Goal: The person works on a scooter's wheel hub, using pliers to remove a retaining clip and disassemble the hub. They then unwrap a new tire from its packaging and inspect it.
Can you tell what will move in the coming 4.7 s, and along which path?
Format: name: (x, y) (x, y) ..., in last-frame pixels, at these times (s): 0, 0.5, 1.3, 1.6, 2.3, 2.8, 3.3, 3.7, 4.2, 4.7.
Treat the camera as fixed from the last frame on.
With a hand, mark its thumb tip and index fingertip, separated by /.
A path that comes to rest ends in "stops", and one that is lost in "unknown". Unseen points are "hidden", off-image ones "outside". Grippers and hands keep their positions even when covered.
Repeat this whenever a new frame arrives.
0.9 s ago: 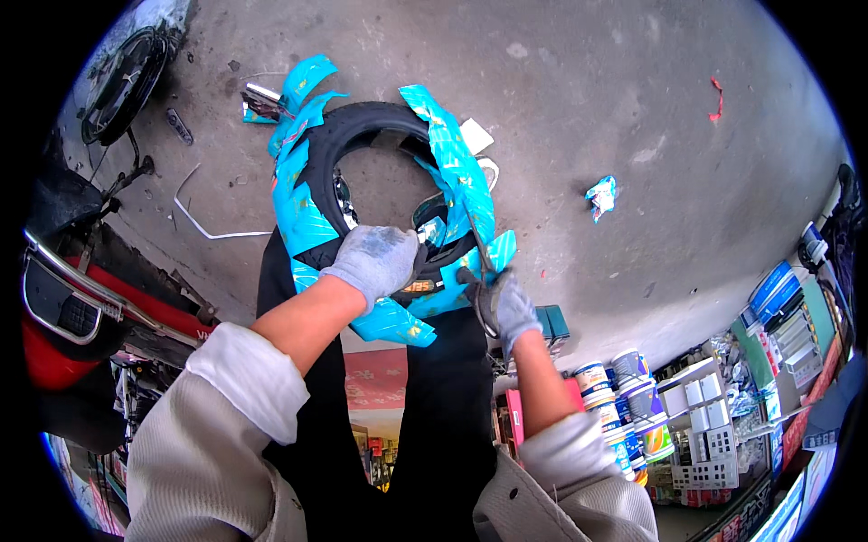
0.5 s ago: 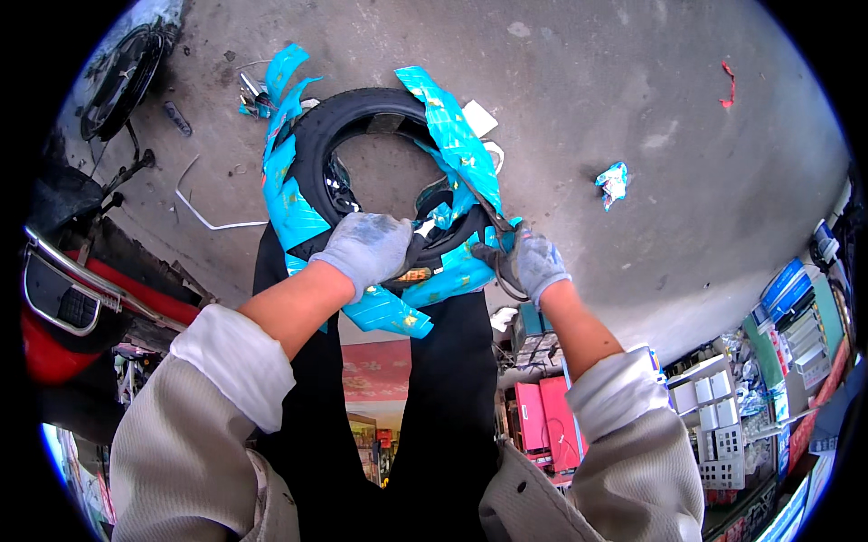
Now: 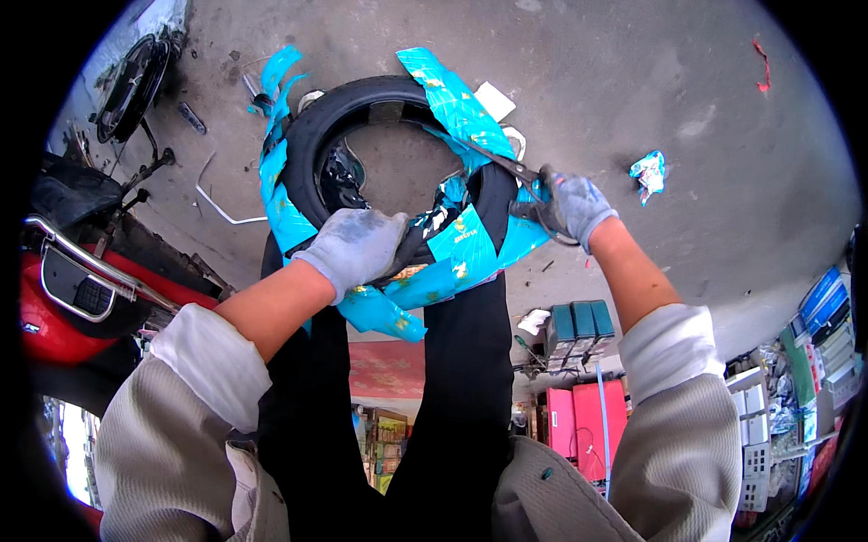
black scooter tire: (393, 183) (392, 181) (426, 79) (401, 93) (358, 175) (193, 247) (215, 304) (222, 254) (233, 264) (226, 299)
turquoise plastic tire wrapping: (454, 244) (461, 250) (396, 55) (383, 70) (536, 132) (508, 72) (506, 105) (594, 54) stops
large metal scissors: (522, 180) (509, 135) (515, 292) (504, 390) hidden hidden hidden hidden hidden hidden
left hand: (401, 248)/(392, 227) (397, 244)/(389, 227) (364, 57)/(374, 62) (306, 75)/(318, 85) (276, 183)/(351, 154) (155, 322)/(163, 282) (195, 343)/(205, 315) (216, 345)/(230, 314) (242, 367)/(247, 339) unknown
right hand: (514, 213)/(549, 180) (504, 150)/(512, 148) (507, 305)/(501, 312) (520, 377)/(509, 373) (536, 256)/(534, 229) (560, 118)/(629, 96) (544, 141)/(551, 143) (367, 233)/(363, 225) (263, 258)/(277, 246) (261, 274)/(250, 241)

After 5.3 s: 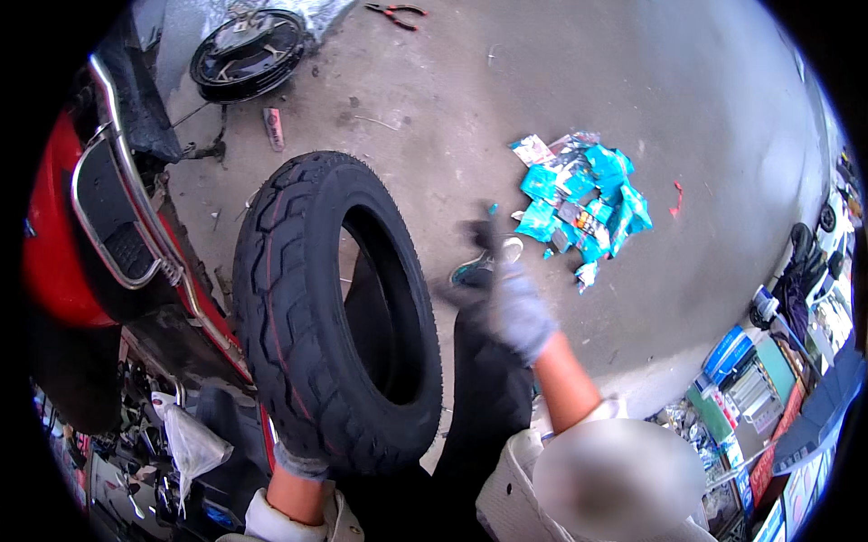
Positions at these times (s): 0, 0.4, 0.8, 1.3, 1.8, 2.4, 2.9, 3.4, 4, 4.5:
black scooter tire: (326, 317) (334, 320) (359, 320) (365, 304) (465, 282) (491, 205) (406, 208) (309, 231) (198, 249) (243, 161)
right hand: (447, 297)/(487, 214) (322, 410)/(314, 318) (374, 369)/(441, 229) (504, 302)/(546, 228) (605, 264)/(565, 228) (644, 378)/(687, 249) (654, 194)/(618, 170) (284, 227)/(266, 239) (283, 205)/(269, 210) (583, 129)/(597, 74)

